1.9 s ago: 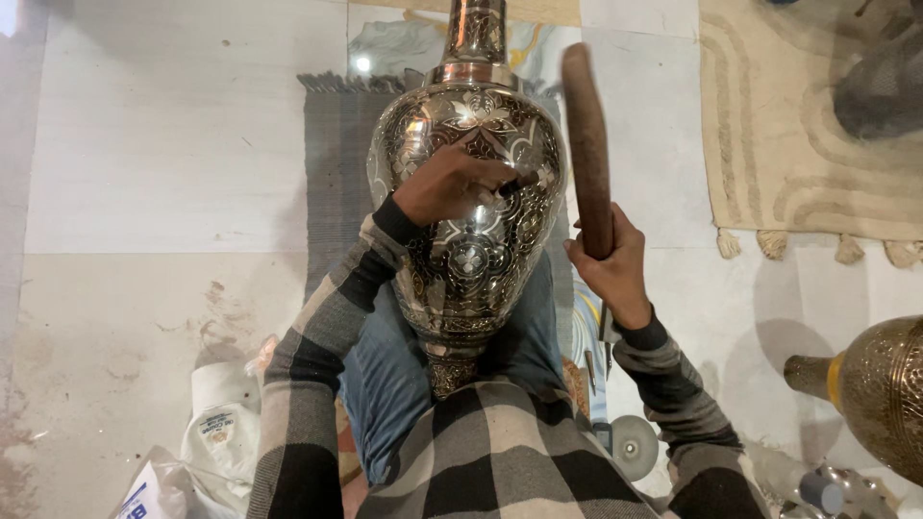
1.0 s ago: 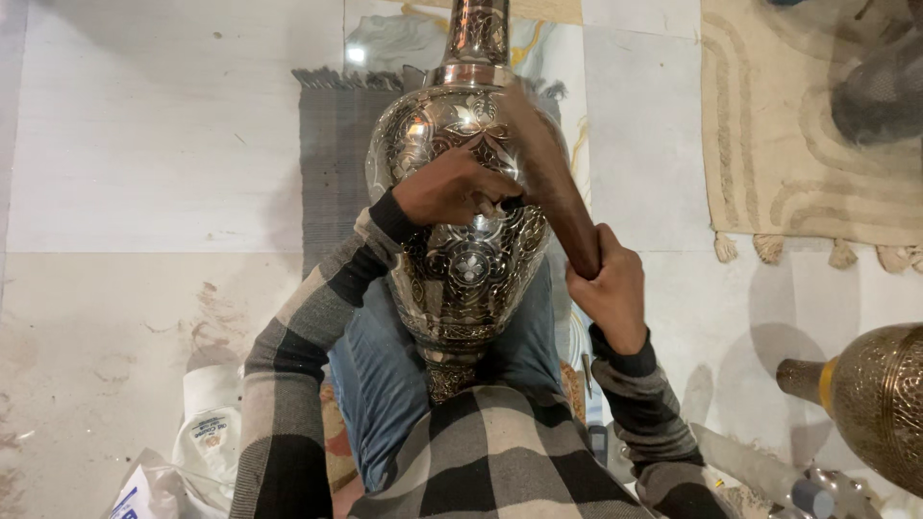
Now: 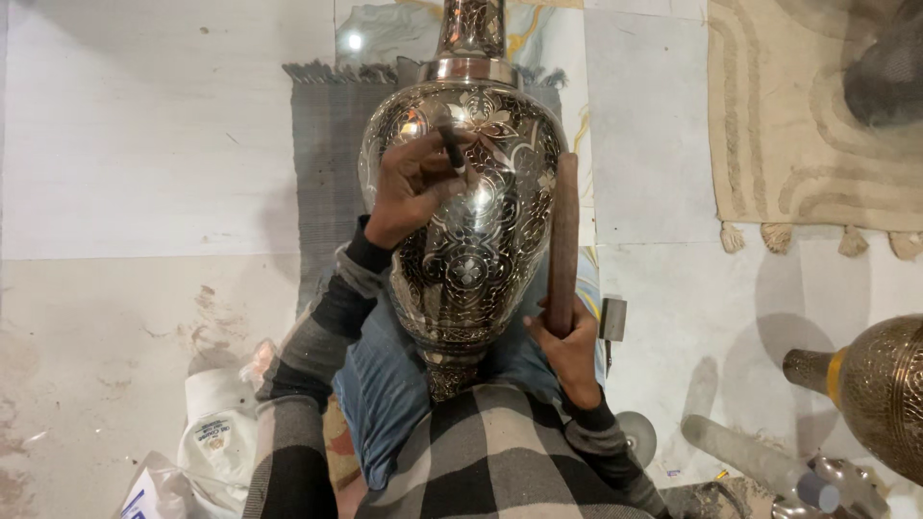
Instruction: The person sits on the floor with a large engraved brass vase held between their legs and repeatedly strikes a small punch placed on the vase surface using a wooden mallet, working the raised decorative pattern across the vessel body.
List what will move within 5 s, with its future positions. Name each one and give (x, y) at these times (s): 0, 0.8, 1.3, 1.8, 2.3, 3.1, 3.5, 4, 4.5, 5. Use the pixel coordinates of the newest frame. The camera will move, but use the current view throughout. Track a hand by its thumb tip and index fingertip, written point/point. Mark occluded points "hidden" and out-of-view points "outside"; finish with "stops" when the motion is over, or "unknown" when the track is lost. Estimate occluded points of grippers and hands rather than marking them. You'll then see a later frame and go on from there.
wooden mallet stick: (564, 245) (587, 138) (519, 158) (572, 129) (516, 169) (546, 173) (582, 180) (619, 216) (557, 211) (595, 242)
small dark metal punch: (454, 153) (484, 191) (487, 191) (495, 189) (490, 196) (503, 198) (503, 202) (504, 206) (501, 211) (500, 214)
left hand: (462, 182)/(470, 142) (464, 197)/(485, 173) (456, 196)/(494, 171) (460, 204)/(495, 173) (461, 203)/(496, 176) (465, 197)/(505, 182) (465, 197)/(508, 187) (459, 194)/(513, 193) (461, 199)/(511, 197) (462, 198)/(514, 203)
right hand: (527, 314)/(543, 297) (575, 242)/(589, 221) (579, 245)/(587, 217) (567, 233)/(580, 209) (571, 240)/(580, 220) (566, 254)/(579, 238) (563, 258)/(578, 249) (559, 268)/(576, 262) (550, 282)/(564, 272) (539, 283)/(557, 278)

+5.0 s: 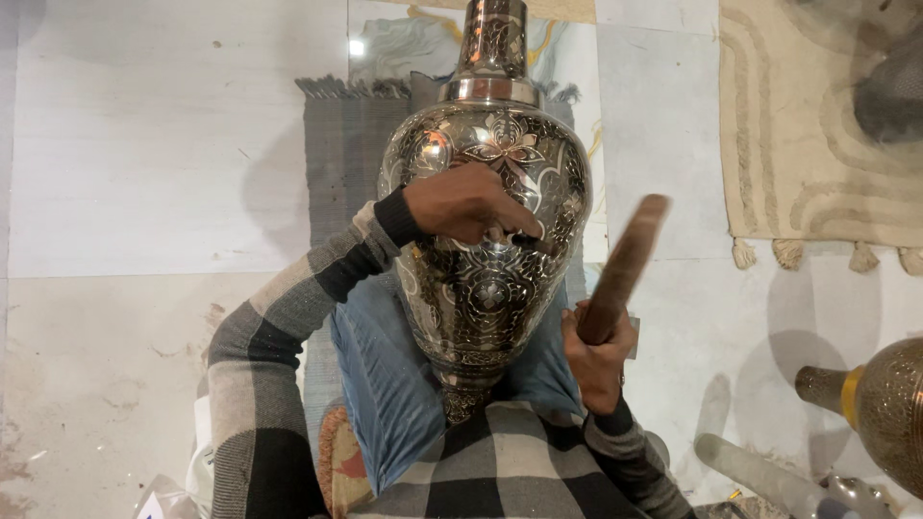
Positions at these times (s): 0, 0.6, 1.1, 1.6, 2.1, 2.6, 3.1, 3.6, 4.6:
wooden mallet stick: (625, 270) (647, 277) (589, 269) (592, 252) (612, 210) (581, 228) (602, 243) (671, 293) (584, 331)
small dark metal punch: (528, 241) (527, 246) (522, 247) (521, 227) (523, 221) (525, 224) (525, 229) (528, 233) (337, 355)
left hand: (488, 224)/(544, 231) (500, 228)/(548, 239) (497, 234)/(541, 244) (473, 215)/(527, 213) (479, 208)/(527, 205) (471, 213)/(532, 210) (485, 211)/(534, 217) (480, 211)/(535, 223) (351, 346)/(340, 334)
right hand: (567, 310)/(585, 306) (567, 305)/(585, 304) (569, 297)/(586, 299) (546, 316)/(563, 304) (588, 285)/(600, 278) (580, 289)/(594, 285) (578, 304)/(590, 304) (582, 309)/(596, 307) (548, 361)/(544, 344)

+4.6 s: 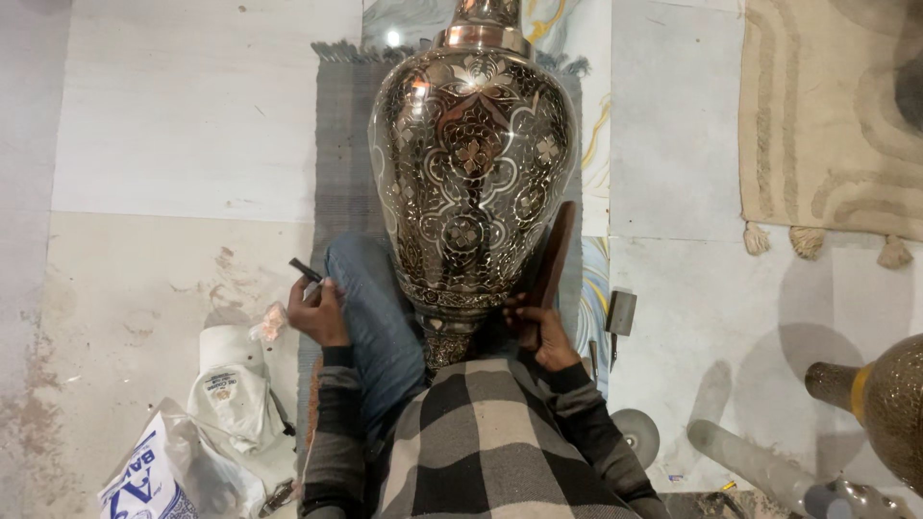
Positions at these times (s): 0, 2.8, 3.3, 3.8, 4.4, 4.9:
wooden mallet stick: (549, 271) (548, 303) (538, 310) (544, 312) (596, 322) (540, 323)
small dark metal punch: (312, 274) hidden hidden hidden (370, 317) (507, 303)
large engraved shiny brass vase: (472, 180) (471, 186) (467, 187) (472, 210) (477, 244) (477, 244)
right hand: (512, 297)/(511, 284) (521, 327)/(523, 342) (520, 326)/(522, 350) (526, 333)/(516, 341) (540, 378)/(548, 362) (536, 378)/(554, 374)

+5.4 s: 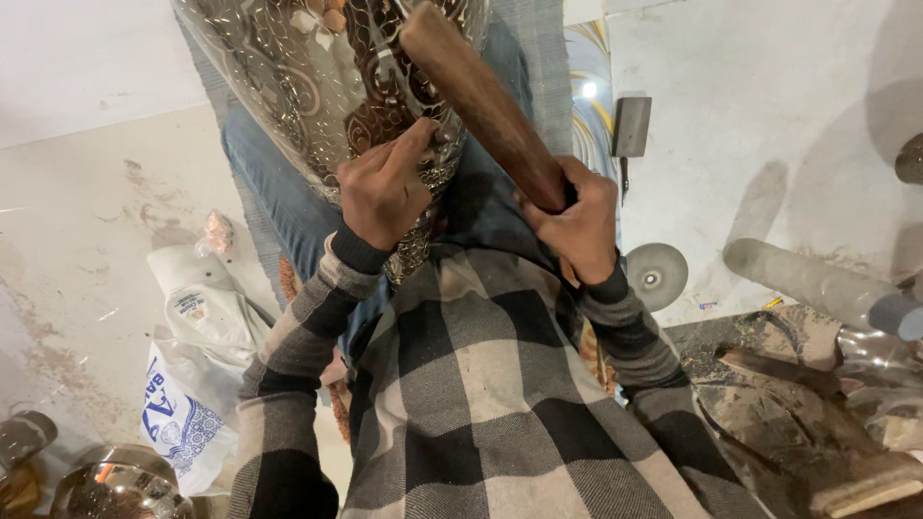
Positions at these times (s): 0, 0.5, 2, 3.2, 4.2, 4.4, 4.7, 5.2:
wooden mallet stick: (487, 112) (524, 71) (584, 77) (479, 84) (548, 83) (579, 88) (465, 109) (424, 102)
small dark metal punch: (433, 134) (429, 129) (432, 133) (446, 128) (456, 130) (461, 129) hidden hidden
left hand: (401, 161)/(426, 118) (404, 170)/(420, 117) (399, 164)/(425, 120) (407, 166)/(434, 118) (409, 167)/(449, 114) (413, 162)/(455, 111) (409, 163)/(446, 126) (392, 169)/(406, 137)
right hand: (523, 195)/(539, 169) (539, 160)/(558, 124) (552, 162)/(572, 131) (554, 186)/(562, 152) (540, 176)/(556, 147) (542, 175)/(559, 149) (541, 187)/(556, 155) (537, 170)/(552, 137)

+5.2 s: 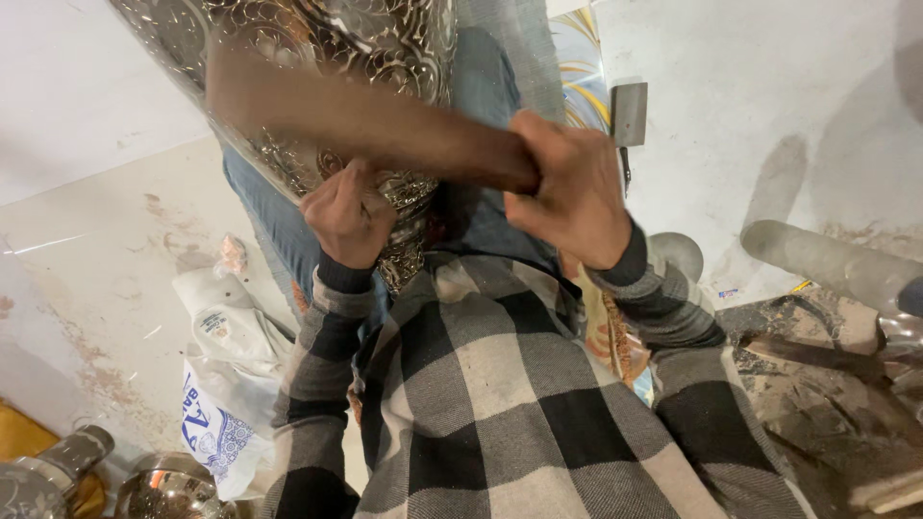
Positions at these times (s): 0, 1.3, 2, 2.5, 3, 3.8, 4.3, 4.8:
wooden mallet stick: (375, 124) (412, 113) (447, 107) (443, 100) (539, 91) (379, 143) (413, 137) (475, 132)
small dark metal punch: hidden hidden (399, 149) (399, 150) (375, 161) (381, 165) (384, 167) (398, 168)
left hand: (365, 188)/(373, 156) (370, 197)/(371, 152) (363, 189)/(385, 142) (360, 188)/(385, 149) (337, 180)/(360, 148) (350, 195)/(359, 165) (350, 191)/(370, 164) (351, 177)/(386, 151)
right hand: (499, 180)/(509, 145) (507, 194)/(515, 138) (505, 199)/(515, 166) (485, 184)/(497, 154) (482, 190)/(501, 179) (485, 209)/(491, 176) (486, 197)/(496, 173) (488, 201)/(499, 188)

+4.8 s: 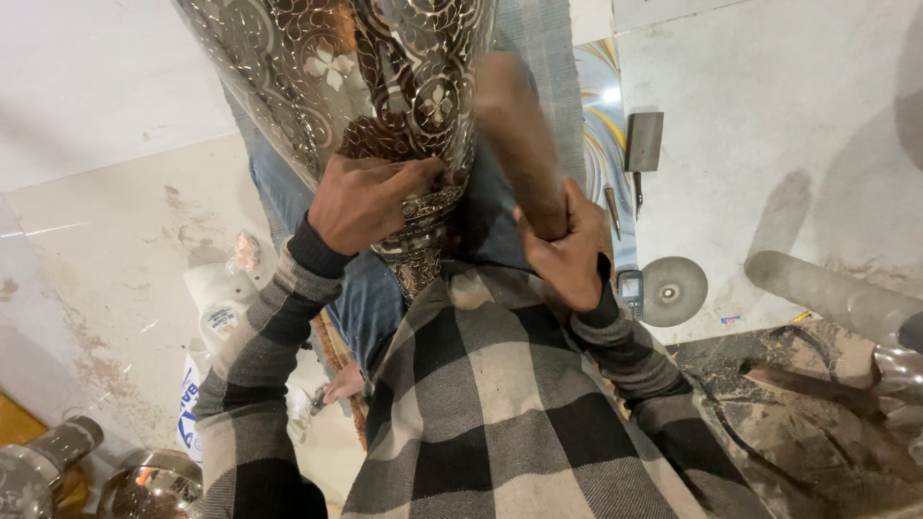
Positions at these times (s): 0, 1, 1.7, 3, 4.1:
wooden mallet stick: (522, 147) (472, 152) (523, 156) (281, 176) (197, 178)
small dark metal punch: (446, 176) (450, 183) (329, 172) hidden (341, 230)
left hand: (398, 182)/(436, 159) (397, 187)/(450, 158) (346, 173)/(336, 153) (349, 187)/(359, 169) (333, 198)/(311, 182)
right hand: (528, 214)/(541, 202) (516, 225)/(533, 206) (487, 271)/(502, 229) (456, 199)/(418, 146) (412, 209)/(357, 152)

